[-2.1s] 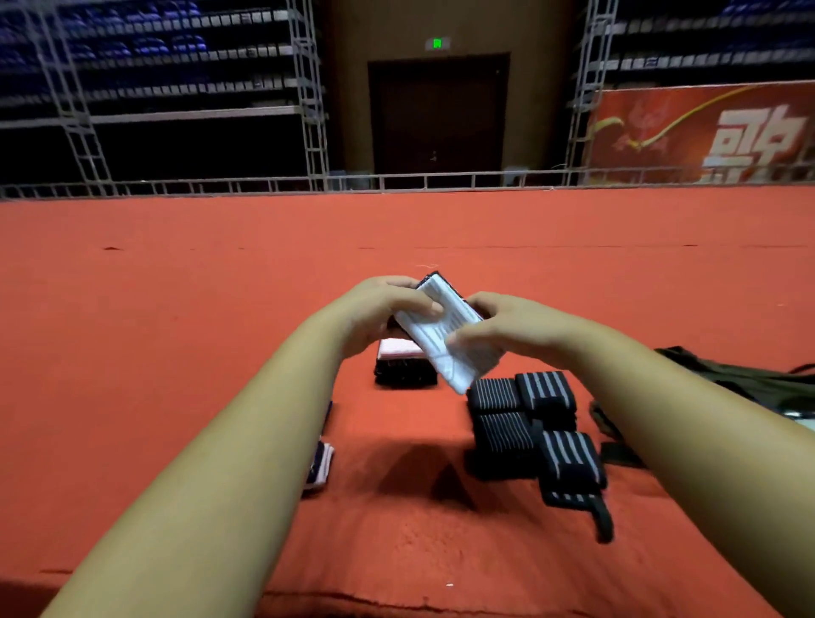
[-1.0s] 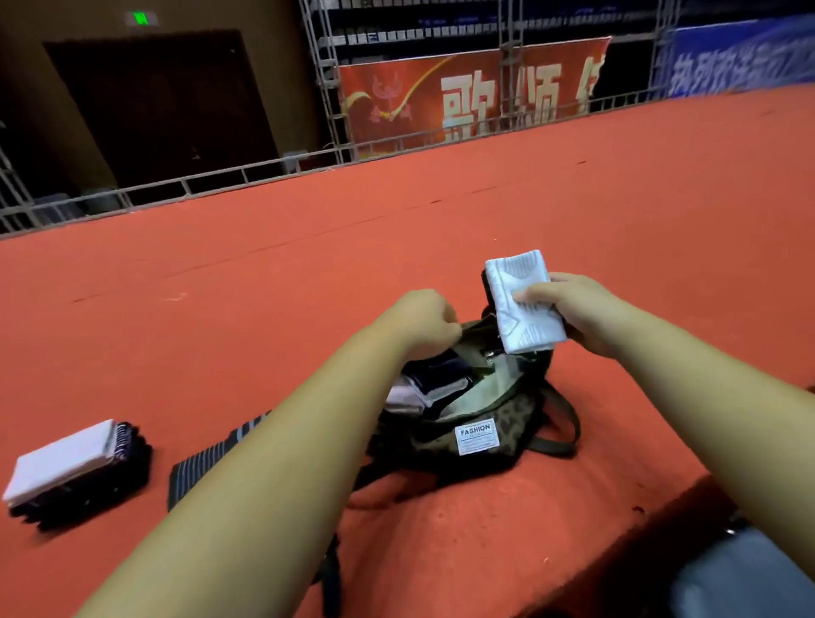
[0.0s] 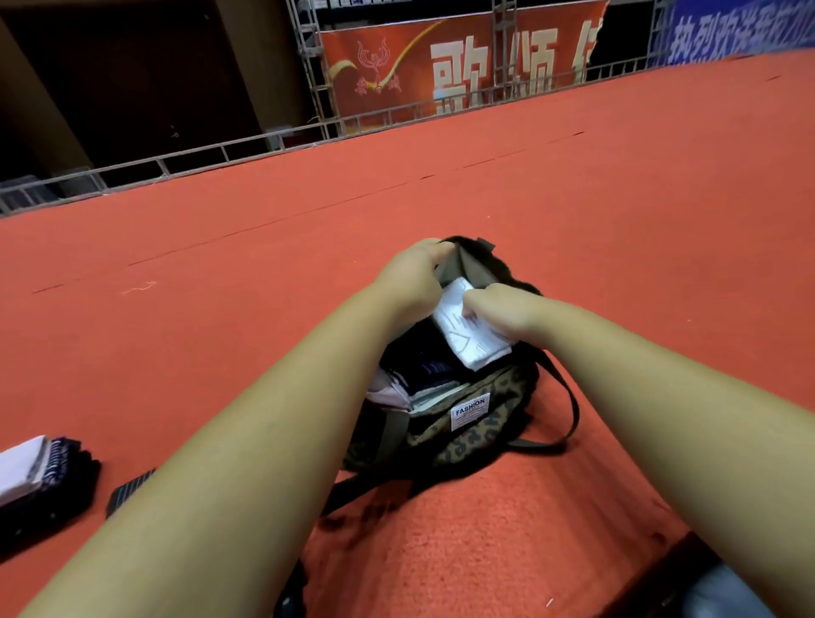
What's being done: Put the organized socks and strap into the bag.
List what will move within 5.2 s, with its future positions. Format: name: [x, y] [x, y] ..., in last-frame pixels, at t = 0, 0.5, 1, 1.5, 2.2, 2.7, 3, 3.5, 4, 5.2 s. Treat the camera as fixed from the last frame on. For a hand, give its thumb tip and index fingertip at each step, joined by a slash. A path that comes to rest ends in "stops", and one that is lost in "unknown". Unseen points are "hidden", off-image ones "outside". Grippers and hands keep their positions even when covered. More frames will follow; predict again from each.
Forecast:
white-topped stack of folded socks: [469, 325] [452, 334] [454, 340] [448, 338] [458, 362] stops
olive leopard-print tote bag: [446, 380] [444, 371] [455, 378] [448, 376] [423, 398] stops
left hand: [418, 282]/[446, 245] [421, 295]/[439, 251] [422, 371]/[425, 298] [403, 345]/[419, 281] [309, 355]/[351, 301] outside/[32, 471] outside outside outside [54, 489]/[98, 450]
right hand: [465, 307]/[469, 319] [459, 328]/[481, 338] [465, 331]/[488, 343] [461, 335]/[468, 327] [466, 354]/[441, 349] [179, 443]/[151, 463] outside outside outside [42, 521]/[114, 471]

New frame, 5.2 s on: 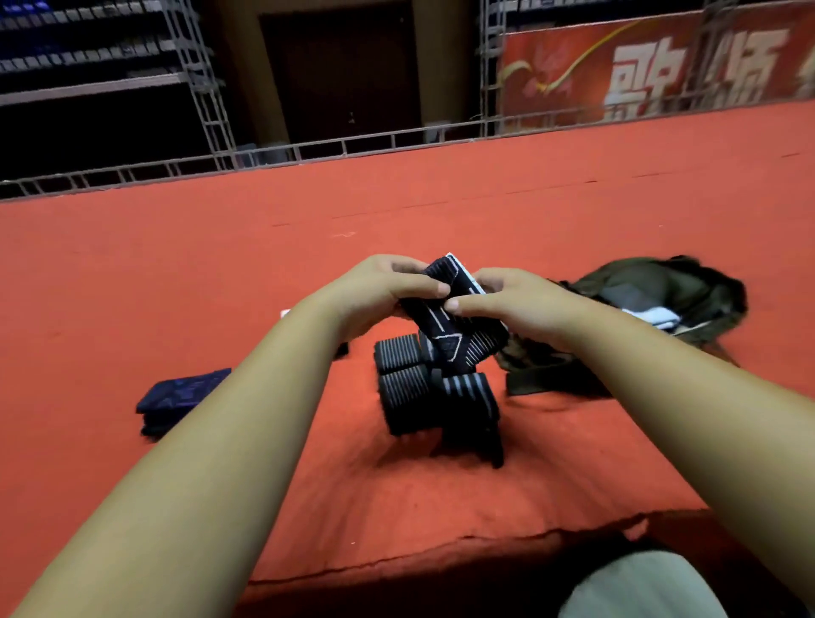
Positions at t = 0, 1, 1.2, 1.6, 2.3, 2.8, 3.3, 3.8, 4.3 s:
black white-patterned stack of folded socks: [455, 315] [625, 268] [581, 276] [560, 292] hidden hidden hidden hidden hidden
navy stack of folded socks: [178, 400] [178, 400] [178, 400] [178, 400] [178, 400] [178, 400] [178, 400] [178, 400] [203, 401]
olive leopard-print tote bag: [637, 319] [607, 334] [610, 331] [608, 312] [607, 311] [589, 320] stops
left hand: [442, 295]/[445, 290] [534, 278]/[547, 253] [531, 270]/[543, 243] [534, 256]/[545, 212] [532, 252]/[544, 205] [524, 263]/[522, 235] [353, 292]/[362, 280] [147, 387]/[156, 398] [164, 391]/[152, 420]
right hand: [445, 305]/[452, 302] [635, 257]/[619, 264] [593, 266]/[577, 278] [556, 290]/[572, 315] [545, 300]/[534, 301] [586, 251]/[568, 265] [436, 269]/[418, 270] [254, 366]/[240, 376] [216, 387]/[205, 387]

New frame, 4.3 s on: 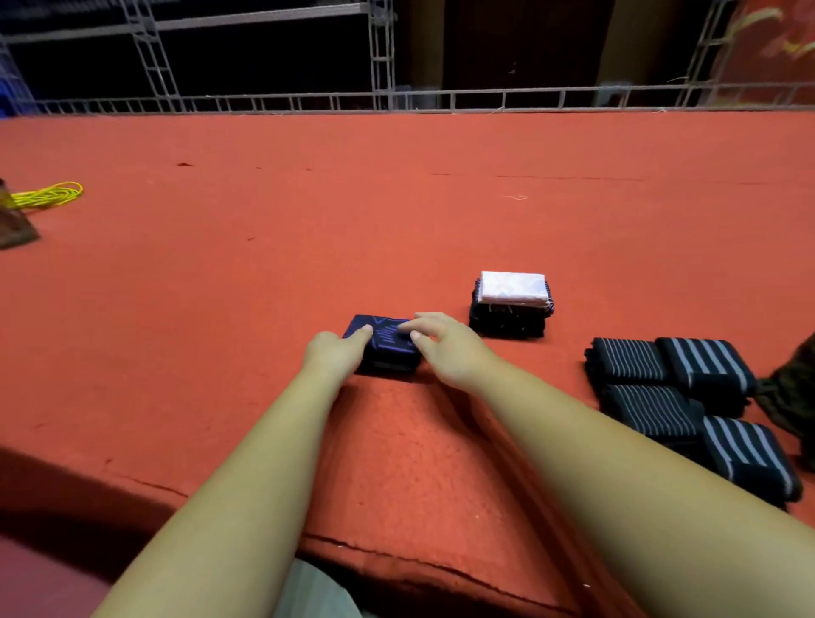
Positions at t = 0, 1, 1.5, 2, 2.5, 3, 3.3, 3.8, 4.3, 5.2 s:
navy stack of folded socks: [386, 344] [510, 320] outside outside outside outside outside stops
olive leopard-print tote bag: [792, 395] [792, 395] [792, 395] outside outside outside outside outside stops
left hand: [366, 326]/[344, 350] [508, 316]/[511, 279] outside outside outside outside outside [682, 275]/[692, 260] [502, 278]/[475, 294] [525, 301]/[514, 301]
right hand: [415, 338]/[401, 333] [538, 336]/[515, 295] outside outside outside outside outside outside [605, 273]/[607, 294] [556, 310]/[563, 278]

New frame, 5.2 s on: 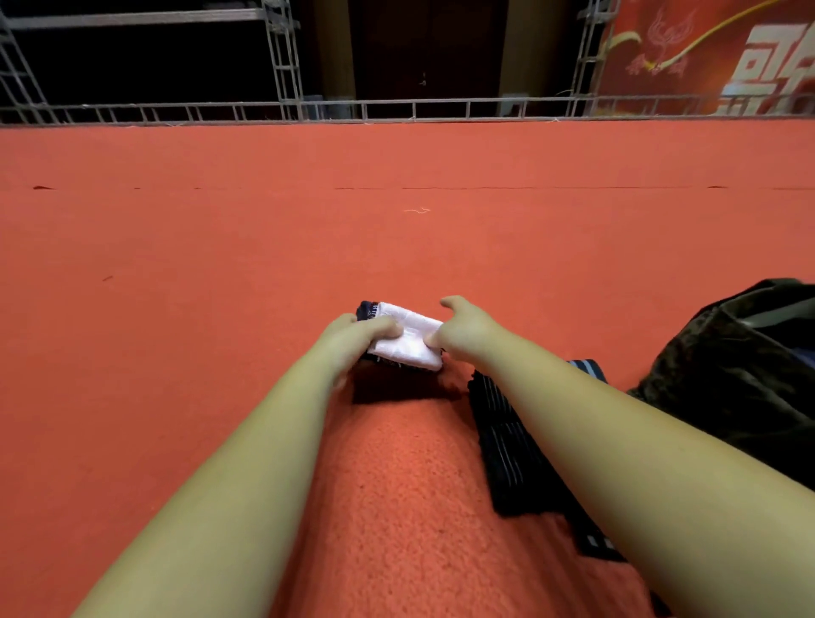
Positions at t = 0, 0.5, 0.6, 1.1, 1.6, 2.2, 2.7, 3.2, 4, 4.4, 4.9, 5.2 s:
pink-topped stack of folded socks: [401, 336] [488, 289] [546, 291] outside outside outside outside outside outside outside stops
black strap with wide stripes: [596, 538] [596, 538] [596, 538] [596, 538] [596, 538] [596, 538] [596, 538] [596, 538] [596, 538] [596, 538] [607, 498] [605, 495]
olive leopard-print tote bag: [736, 376] [736, 376] [736, 376] [736, 376] [802, 420] outside outside outside outside stops
left hand: [399, 336]/[392, 335] [480, 275]/[484, 250] [550, 272]/[539, 253] outside outside outside outside outside [743, 280]/[759, 239] [569, 355]/[547, 349] [522, 460]/[510, 465] [532, 479]/[515, 474]
right hand: [434, 341]/[443, 303] [506, 308]/[502, 271] [571, 302]/[557, 280] outside outside outside outside outside outside [730, 382]/[702, 393] [604, 482]/[633, 455] [595, 496]/[622, 478]

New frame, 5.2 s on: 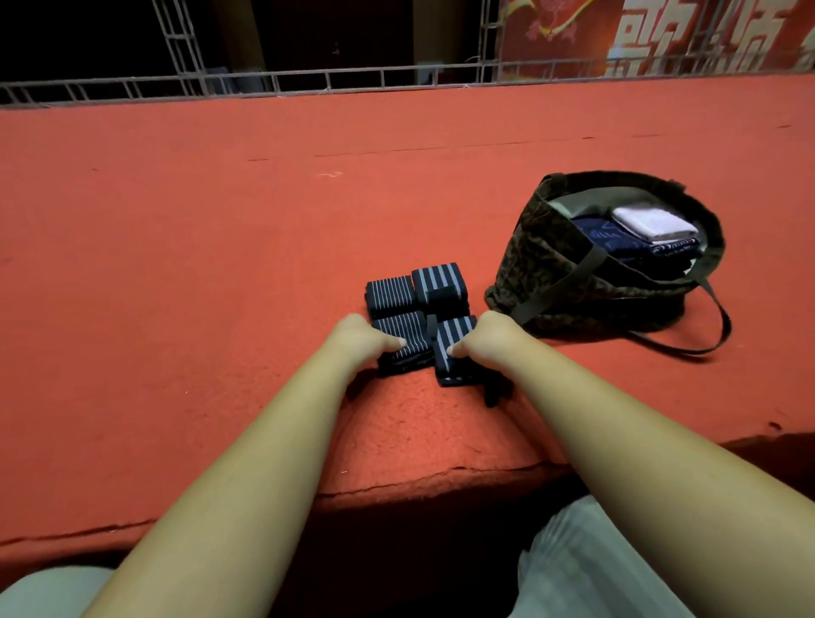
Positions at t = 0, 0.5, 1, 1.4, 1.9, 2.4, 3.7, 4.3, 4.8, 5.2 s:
black strap with thin stripes: [404, 342] [404, 346] [450, 273] [556, 193] [630, 184] [588, 208] [580, 235] [569, 216] hidden hidden
black strap with wide stripes: [456, 349] [458, 346] [520, 283] [647, 209] [684, 178] [619, 196] [602, 219] hidden hidden hidden
left hand: [404, 347]/[392, 346] [404, 352]/[393, 341] [447, 281]/[450, 269] [545, 198]/[539, 190] [617, 184]/[595, 178] [559, 205]/[556, 208] [554, 230]/[565, 230] [522, 229]/[530, 229] [539, 204]/[546, 197] [468, 206]/[486, 186]
right hand: [450, 351]/[471, 340] [454, 349]/[468, 336] [517, 265]/[515, 270] [647, 208]/[638, 216] [697, 174]/[697, 172] [638, 187]/[628, 194] [618, 211]/[620, 197] [611, 229]/[565, 217] [614, 225]/[569, 225] [592, 176]/[570, 170]

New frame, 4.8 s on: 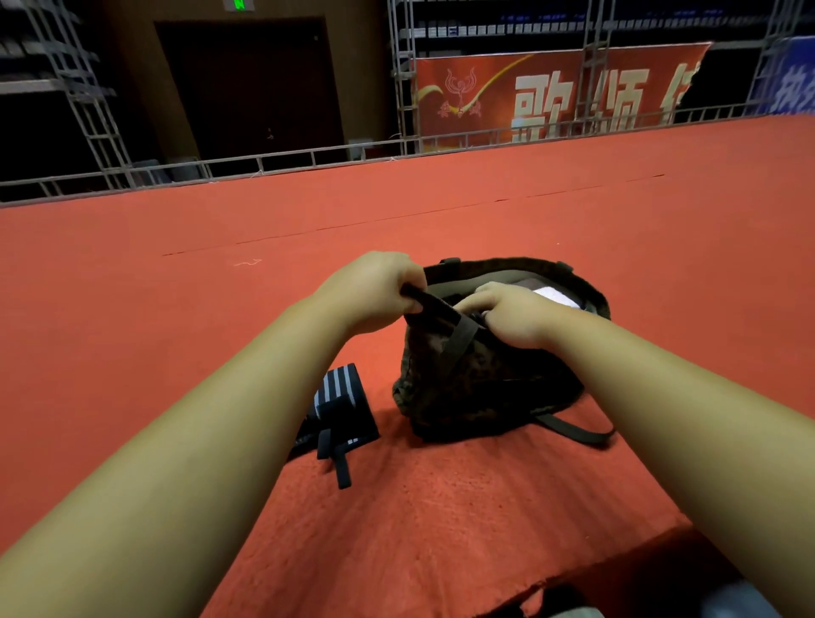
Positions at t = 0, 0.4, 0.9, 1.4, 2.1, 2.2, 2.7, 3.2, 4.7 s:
black strap with thin stripes: [294, 431] [294, 431] [291, 420] [291, 429] [270, 434] [274, 417] [410, 288] [522, 271] [486, 298]
black strap with wide stripes: [343, 406] [343, 406] [334, 405] [333, 407] [315, 418] [322, 404] [512, 280] [596, 259] [527, 286]
left hand: [414, 305]/[419, 297] [342, 315]/[363, 289] [298, 428]/[274, 413] [290, 429]/[284, 430] [268, 447]/[258, 425] [266, 435]/[263, 411] [395, 298]/[400, 285] [517, 259]/[495, 270] [482, 225]/[498, 231]
right hand: [493, 315]/[447, 323] [452, 279]/[431, 274] [337, 368]/[366, 382] [340, 408]/[354, 408] [316, 431]/[319, 413] [322, 412]/[324, 391] [500, 289]/[499, 298] [593, 254]/[590, 261] [537, 282]/[545, 297]

